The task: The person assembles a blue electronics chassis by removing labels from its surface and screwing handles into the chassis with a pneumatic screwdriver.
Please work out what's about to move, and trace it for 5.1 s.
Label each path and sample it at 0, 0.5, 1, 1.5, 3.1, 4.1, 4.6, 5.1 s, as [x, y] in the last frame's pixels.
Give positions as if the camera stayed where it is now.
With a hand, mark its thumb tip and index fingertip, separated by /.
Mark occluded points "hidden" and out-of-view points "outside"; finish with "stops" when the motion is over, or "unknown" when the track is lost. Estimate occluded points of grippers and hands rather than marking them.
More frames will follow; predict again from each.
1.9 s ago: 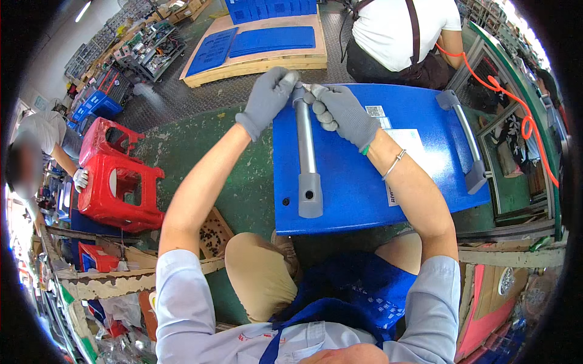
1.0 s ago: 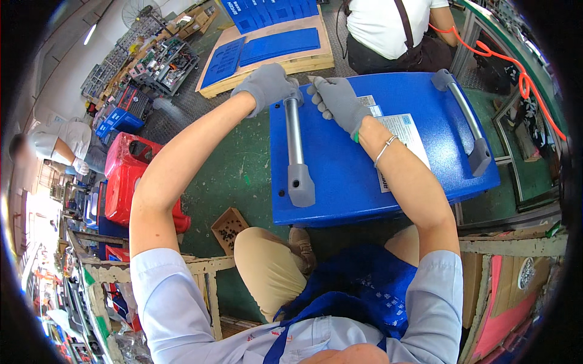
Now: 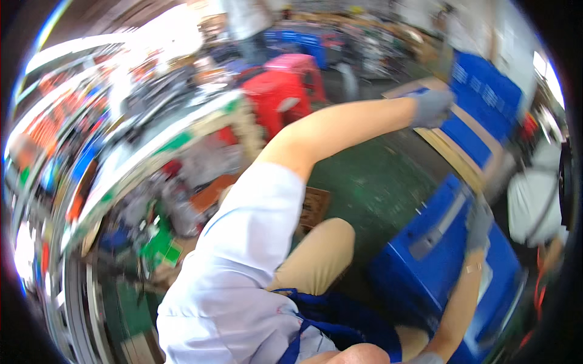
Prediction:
left hand: [451, 113]/[445, 116] [216, 96]/[210, 97] [204, 91]/[208, 94] [196, 88]/[196, 92] unknown
right hand: [480, 194]/[474, 193] [497, 209]/[490, 213] [498, 213]/[490, 216] [494, 205]/[486, 208] [512, 304]/[527, 280] [463, 350]/[472, 339] [462, 348]/[471, 338] [464, 341]/[474, 330]

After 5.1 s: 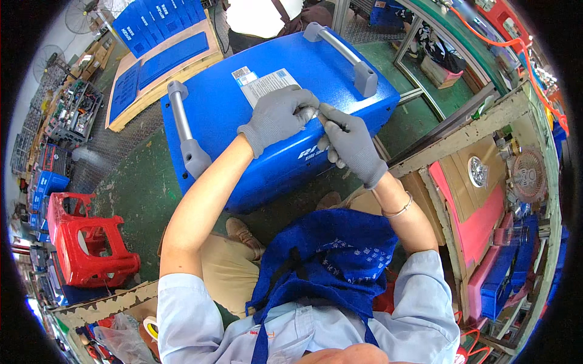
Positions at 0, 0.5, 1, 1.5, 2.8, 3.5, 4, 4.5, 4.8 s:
small metal scraper blade: [318, 113] [324, 121] [317, 120] [357, 100] [336, 64] [341, 65] [347, 66] hidden hidden
large printed silver label: [274, 92] [282, 91] [280, 114] [285, 109] [271, 101] [267, 92] [253, 70] hidden hidden
left hand: [311, 112]/[313, 105] [327, 113]/[299, 113] [317, 107]/[308, 112] [306, 107]/[293, 115] [232, 87]/[232, 105] [262, 94]/[247, 103] [237, 64]/[212, 67] unknown
right hand: [331, 124]/[322, 109] [319, 128]/[346, 97] [319, 129]/[347, 98] [361, 112]/[384, 84] [337, 80]/[341, 59] [343, 80]/[347, 59] [348, 81]/[353, 60] [362, 76]/[369, 58] [343, 69]/[348, 54]

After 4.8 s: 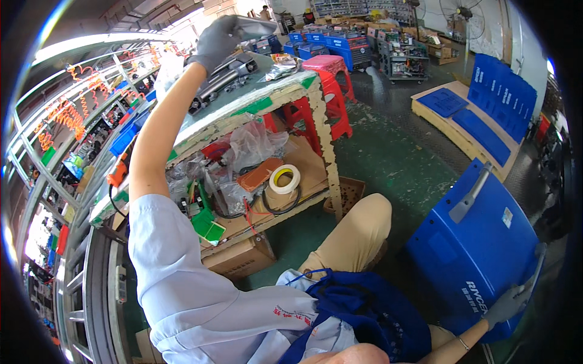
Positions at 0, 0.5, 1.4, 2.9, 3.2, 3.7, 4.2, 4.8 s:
left hand: [242, 34]/[240, 28] [270, 29]/[270, 26] [506, 220]/[509, 223] [509, 229]/[512, 221] [508, 222]/[505, 215] [507, 223]/[503, 212] [507, 223]/[505, 217] [507, 222]/[503, 217]
right hand: [525, 286]/[533, 285] [516, 285]/[527, 276] [513, 241]/[513, 236] [519, 246]/[519, 243] [519, 243]/[519, 242] [518, 242]/[518, 243] [514, 233]/[513, 233] [514, 231]/[513, 233]

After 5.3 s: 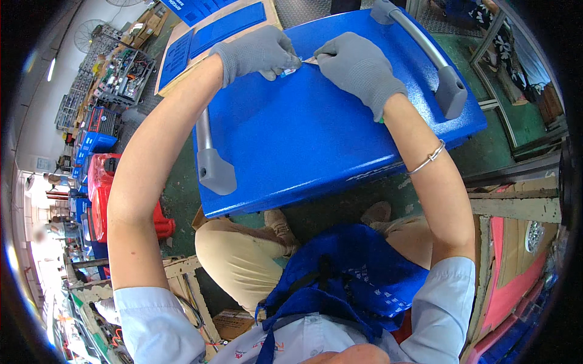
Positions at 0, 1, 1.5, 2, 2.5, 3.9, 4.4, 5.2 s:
small metal scraper blade: [311, 57] [311, 57] [305, 55] [321, 43] [320, 43] [320, 41] [326, 42] [307, 55]
small white barcode label: [289, 71] [292, 67] [297, 63] [288, 67] [288, 66] [273, 68] [273, 68] [187, 62]
left hand: [299, 63]/[289, 65] [295, 62]/[288, 64] [288, 49]/[285, 64] [300, 59]/[285, 67] [292, 55]/[277, 68] [202, 42]/[190, 62] [274, 63]/[264, 73] [198, 50]/[199, 55]

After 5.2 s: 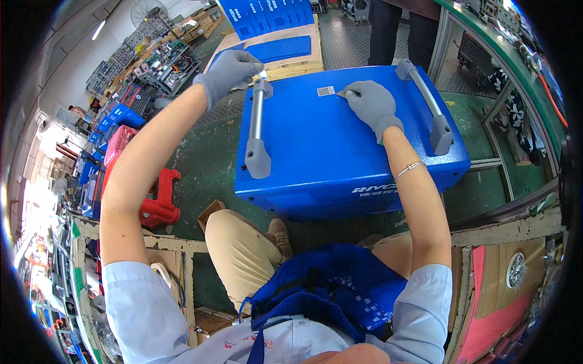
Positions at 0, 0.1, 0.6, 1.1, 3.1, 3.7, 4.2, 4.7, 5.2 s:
small metal scraper blade: [342, 94] [342, 93] [332, 91] [338, 94] [349, 85] stops
small white barcode label: [263, 74] [278, 80] hidden hidden [325, 92] [331, 83] [331, 85] [331, 86] [330, 90]
left hand: [265, 67]/[263, 71] [279, 73]/[278, 75] [321, 84]/[320, 83] [326, 88]/[323, 86] [325, 87]/[315, 91] [332, 81]/[325, 71] [332, 89]/[328, 79] [323, 81]/[319, 78] [322, 80]/[327, 68]
right hand: [350, 91]/[347, 91] [350, 92]/[347, 93] [336, 93]/[338, 92] [345, 92]/[346, 93] [354, 83]/[357, 85] [354, 82]/[354, 80] stops

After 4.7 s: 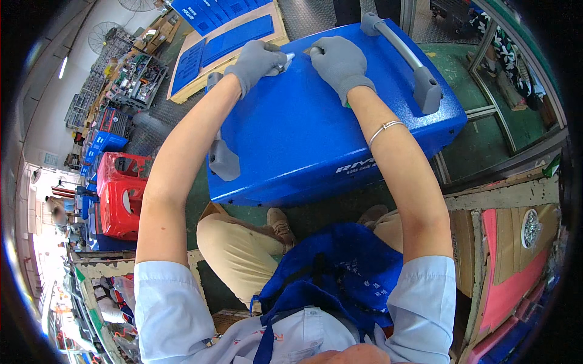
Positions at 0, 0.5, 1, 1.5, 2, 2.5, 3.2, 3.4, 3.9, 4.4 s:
small white barcode label: [288, 60] [289, 65] hidden hidden hidden hidden [155, 107] [64, 213] hidden hidden
left hand: [283, 56]/[279, 54] [281, 55]/[283, 42] [282, 67]/[291, 62] [265, 64]/[274, 58] [282, 65]/[295, 61] [271, 70]/[276, 66] [150, 100]/[150, 94] [60, 211]/[58, 208] [85, 280]/[84, 274] [81, 268]/[75, 260]
right hand: [313, 49]/[317, 50] [316, 48]/[317, 48] [313, 50]/[317, 50] [313, 49]/[317, 49] [314, 49]/[318, 50] [314, 49]/[319, 50] [307, 49]/[314, 47] [329, 46]/[329, 43] [332, 43]/[332, 41] [332, 51]/[338, 48]

